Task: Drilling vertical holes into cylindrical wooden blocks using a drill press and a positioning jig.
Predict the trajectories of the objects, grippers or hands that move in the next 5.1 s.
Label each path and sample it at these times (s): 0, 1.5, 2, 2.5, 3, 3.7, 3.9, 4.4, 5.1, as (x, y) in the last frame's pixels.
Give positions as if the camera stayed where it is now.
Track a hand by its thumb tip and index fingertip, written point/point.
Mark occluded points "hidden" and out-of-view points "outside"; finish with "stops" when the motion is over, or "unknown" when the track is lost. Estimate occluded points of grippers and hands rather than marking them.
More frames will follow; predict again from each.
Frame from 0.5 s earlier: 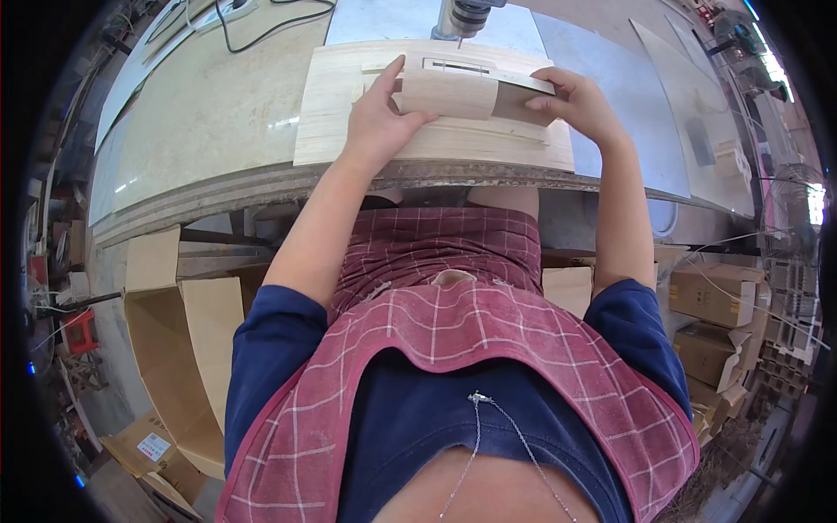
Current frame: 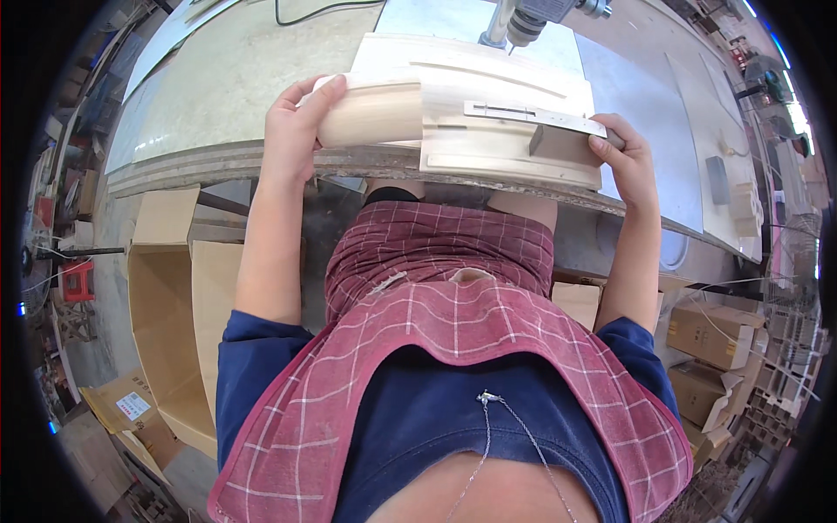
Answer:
rounded pale wooden block: (370, 112) (478, 80) (478, 79) (481, 80) (476, 80) (476, 81) (481, 80) (509, 87) (505, 87)
slotted positioning jig with dark core: (556, 135) (543, 90) (544, 89) (547, 92) (543, 90) (544, 91) (549, 91) (572, 101) (560, 98)
drill press feed lever: hidden outside outside (624, 1) (613, 30) (607, 41) (640, 17) (637, 14) (599, 45)
left hand: (343, 78)/(334, 73) (473, 89)/(436, 49) (470, 92)/(434, 50) (472, 95)/(436, 55) (468, 92)/(430, 50) (467, 96)/(431, 55) (476, 95)/(438, 52) (498, 105)/(462, 57) (497, 104)/(460, 54)
right hand: (588, 140)/(587, 124) (546, 99)/(562, 82) (655, 10)/outside outside (612, 41)/(607, 48) (597, 60)/(596, 68) outside/(653, 14) outside/(654, 6) (587, 71)/(584, 73)

